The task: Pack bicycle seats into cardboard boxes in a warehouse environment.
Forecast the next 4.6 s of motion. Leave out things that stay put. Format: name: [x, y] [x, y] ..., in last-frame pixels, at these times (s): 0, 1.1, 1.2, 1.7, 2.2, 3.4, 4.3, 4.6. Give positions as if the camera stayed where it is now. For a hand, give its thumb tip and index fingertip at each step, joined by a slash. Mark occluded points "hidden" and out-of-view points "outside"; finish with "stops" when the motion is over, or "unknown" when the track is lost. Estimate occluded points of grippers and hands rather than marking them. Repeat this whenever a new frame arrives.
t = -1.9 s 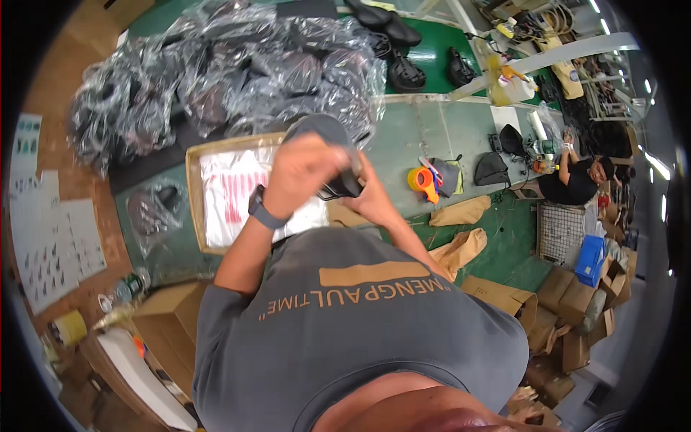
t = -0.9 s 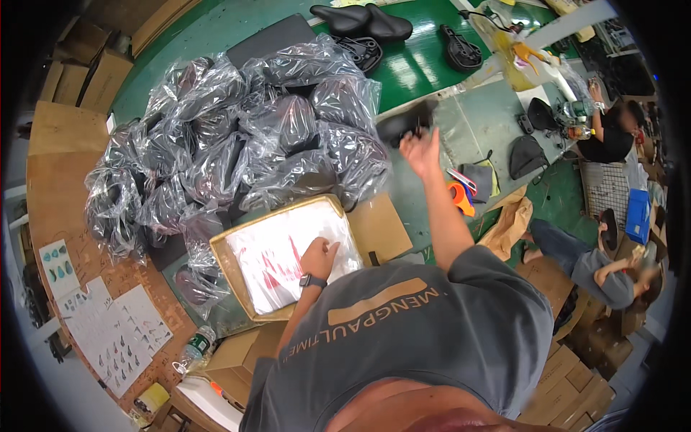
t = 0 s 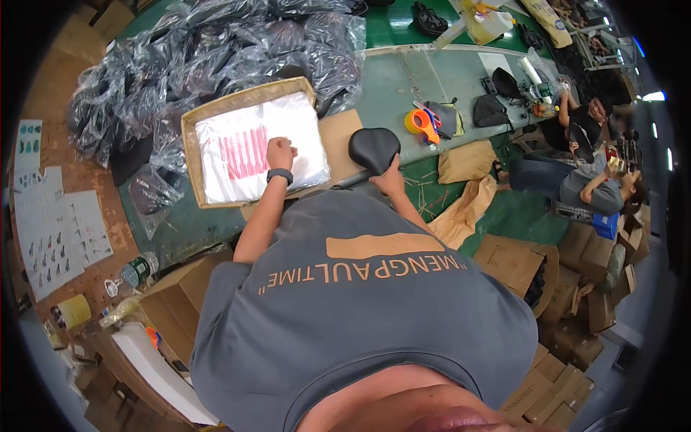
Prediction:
black bicycle saddle: [374, 149] [323, 120] [315, 130] [427, 68] [241, 32] hidden hidden hidden
black bicycle saddle: [430, 18] [430, 18] [430, 18] [430, 18] [430, 18] [400, 82] [373, 127] [313, 118]
clear plastic bag: [260, 149] [259, 154] [261, 156] [382, 100] [212, 57] hidden hidden hidden
left hand: [286, 136]/[286, 138] [212, 166]/[219, 163] [236, 144]/[243, 144] [356, 127]/[357, 114] [218, 82]/[220, 89] [300, 136]/[296, 141] [291, 137]/[291, 140] [291, 139]/[291, 141]
right hand: [372, 183]/[402, 156] [339, 172]/[325, 154] [336, 181]/[331, 134] [375, 141]/[397, 111] [409, 102]/[409, 90] [409, 93]/[393, 94] [389, 158]/[378, 147] [323, 158]/[314, 145]

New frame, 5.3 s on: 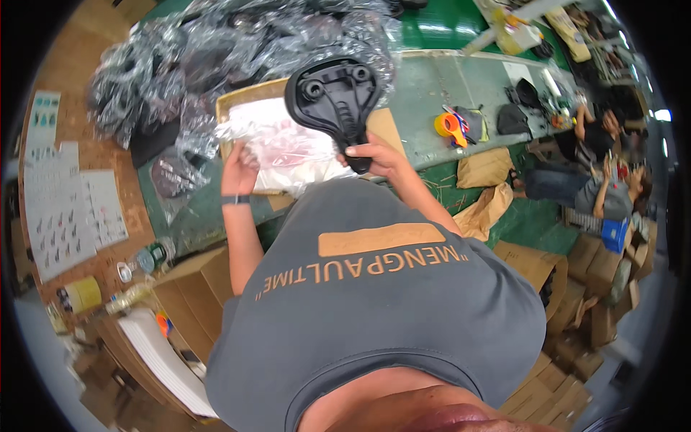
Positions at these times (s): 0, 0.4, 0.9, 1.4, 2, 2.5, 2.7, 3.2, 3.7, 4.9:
black bicycle saddle: [333, 104] [321, 121] [218, 57] hidden hidden hidden hidden hidden hidden hidden
black bicycle saddle: hidden hidden hidden hidden [384, 6] [391, 13] [426, 59] [424, 80] [379, 111] [314, 69]
clear plastic bag: [279, 149] [315, 120] [220, 61] hidden hidden hidden hidden hidden hidden hidden
clear plastic bag: hidden hidden hidden [369, 106] [312, 114] [312, 114] [312, 114] [307, 124] [314, 131] [320, 77]
left hand: [237, 143]/[243, 144] [337, 161]/[341, 162] [217, 73]/[230, 66] [383, 114]/[379, 110] [359, 122]/[351, 119] [362, 110]/[361, 115] [358, 110]/[355, 109] [359, 110]/[352, 108] [383, 138]/[385, 133] [310, 80]/[315, 84]
right hand: [350, 154]/[340, 135] [347, 153]/[355, 122] [335, 130]/[329, 110] [397, 107]/[392, 102] [398, 10]/[397, 10] [415, 14]/[406, 17] [452, 59]/[432, 62] [429, 99]/[447, 89] [409, 144]/[394, 133] [391, 160]/[380, 123]

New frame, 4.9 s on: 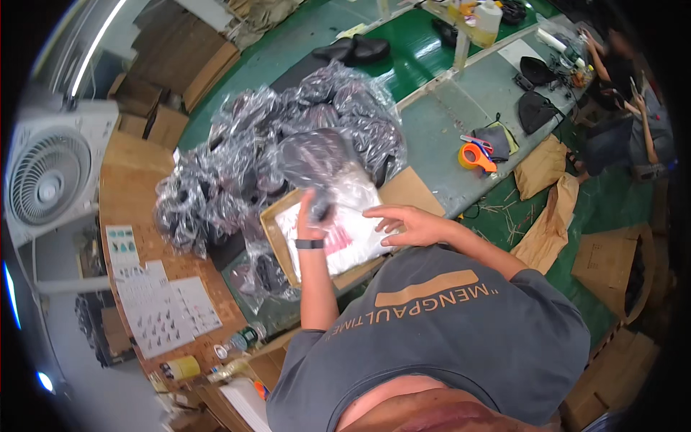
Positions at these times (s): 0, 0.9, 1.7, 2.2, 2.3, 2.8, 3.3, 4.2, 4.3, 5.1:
black bicycle saddle: [318, 167] [289, 163] [284, 165] [284, 165] [284, 165] [284, 165] hidden hidden hidden hidden
black bicycle saddle: [336, 50] [336, 50] [337, 51] [387, 76] [393, 89] [412, 163] [414, 181] [426, 217] [429, 219] [347, 206]
black bicycle saddle: [370, 48] [370, 48] [370, 48] [426, 68] [409, 67] stops
clear plastic bag: [324, 175] [289, 161] [284, 165] [284, 165] [284, 165] [284, 165] hidden hidden hidden hidden
clear plastic bag: hidden hidden hidden hidden hidden hidden [326, 227] [326, 227] [326, 227] [314, 242]
left hand: [309, 190]/[317, 190] [331, 146]/[317, 152] [332, 151]/[315, 155] [329, 150]/[313, 155] [332, 147]/[316, 152] [330, 147]/[316, 153] [364, 181]/[347, 170] [348, 206]/[353, 209] [348, 207]/[352, 209] [360, 232]/[366, 233]
right hand: [387, 243]/[367, 214] [415, 111]/[406, 95] [348, 51]/[337, 46] [408, 74]/[397, 62] [408, 92]/[397, 77] [403, 168]/[411, 144] [410, 164]/[428, 152] [428, 232]/[423, 234] [430, 227]/[426, 231] [367, 233]/[361, 224]

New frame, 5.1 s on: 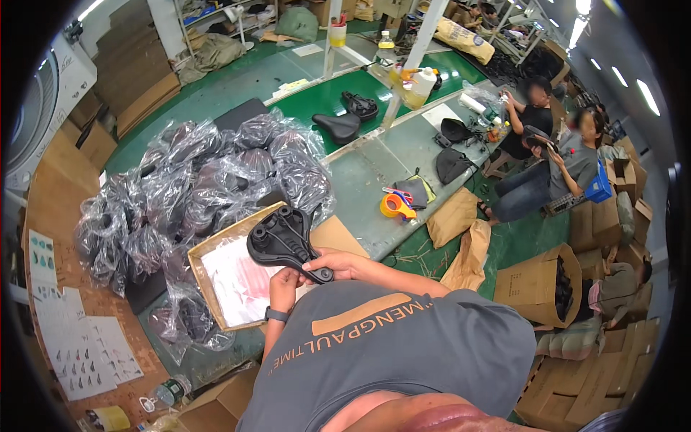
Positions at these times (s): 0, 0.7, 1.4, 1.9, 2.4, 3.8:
black bicycle saddle: [285, 242] [305, 224] [277, 188] [196, 197] hidden hidden
black bicycle saddle: [339, 126] [339, 126] [339, 126] [339, 126] [341, 142] [349, 255]
clear plastic bag: [248, 281] [276, 266] [281, 187] [200, 197] hidden hidden
clear plastic bag: hidden hidden hidden [338, 215] [353, 228] [264, 273]
left hand: [296, 269]/[302, 271] [253, 249]/[262, 251] [275, 227]/[268, 219] [266, 203]/[260, 195] [344, 241]/[347, 231] [302, 293]/[299, 290]
right hand: [307, 266]/[298, 260] [337, 260]/[324, 238] [304, 239]/[295, 209] [350, 160]/[354, 154] [336, 137]/[341, 140] [345, 248]/[353, 228]

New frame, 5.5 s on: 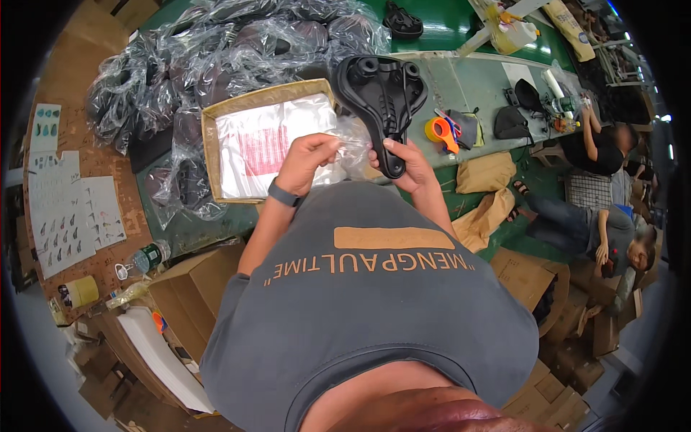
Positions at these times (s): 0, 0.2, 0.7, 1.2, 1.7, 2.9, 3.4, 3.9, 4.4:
black bicycle saddle: [381, 99] [418, 97] [360, 112] [286, 32] [270, 42] hidden hidden hidden hidden
black bicycle saddle: [403, 22] [403, 22] [403, 22] [403, 22] [396, 15] [404, 162] [403, 148] [373, 125] [362, 146]
clear plastic bag: [340, 149] [326, 132] [361, 108] [288, 35] [270, 42] hidden hidden hidden hidden
clear plastic bag: hidden hidden hidden hidden [285, 137] [285, 137] [285, 137] [276, 150] [288, 157]
left hand: [333, 144]/[339, 144] [252, 116]/[261, 117] [376, 164]/[380, 165] [267, 49]/[276, 50] [277, 92]/[275, 91] [299, 127]/[302, 132] [296, 126]/[299, 127] [326, 147]/[331, 148] [311, 105]/[316, 111]
right hand: [387, 142]/[380, 132] [412, 142]/[402, 130] [377, 152]/[392, 124] [370, 83]/[365, 62] [394, 12]/[405, 19] [389, 188]/[395, 172] [406, 182]/[391, 168] [361, 167]/[357, 151] [377, 185]/[386, 139]

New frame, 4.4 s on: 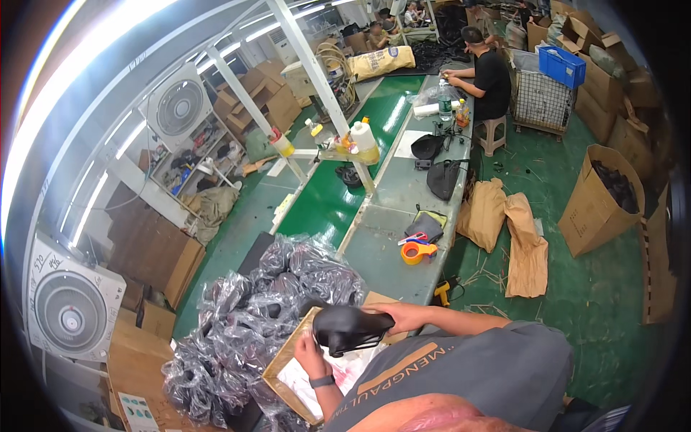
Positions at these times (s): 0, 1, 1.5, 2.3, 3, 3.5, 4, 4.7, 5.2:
black bicycle saddle: [350, 327] [234, 367] hidden hidden hidden hidden hidden hidden hidden
black bicycle saddle: [349, 176] [349, 176] [349, 176] [344, 185] [361, 182] [349, 225] [378, 249] [388, 253] [430, 299]
black bicycle saddle: hidden [351, 165] [351, 165] [351, 165] [352, 160] [336, 204] [349, 230] [336, 265] [336, 265]
clear plastic bag: [329, 367] [235, 366] hidden hidden hidden hidden hidden hidden hidden
left hand: [308, 331]/[314, 332] [251, 349]/[254, 348] [359, 311]/[354, 308] [299, 300]/[290, 311] [303, 300]/[291, 308] [301, 301]/[290, 312] [305, 297]/[289, 306] [383, 303]/[359, 282] [394, 326]/[378, 301]
right hand: [388, 335]/[363, 308] [381, 321]/[368, 309] [403, 311]/[388, 296] [346, 193]/[341, 175] [347, 179]/[346, 163] [345, 214]/[339, 203] [370, 238]/[365, 240] [357, 260]/[350, 277] [398, 259]/[383, 288]

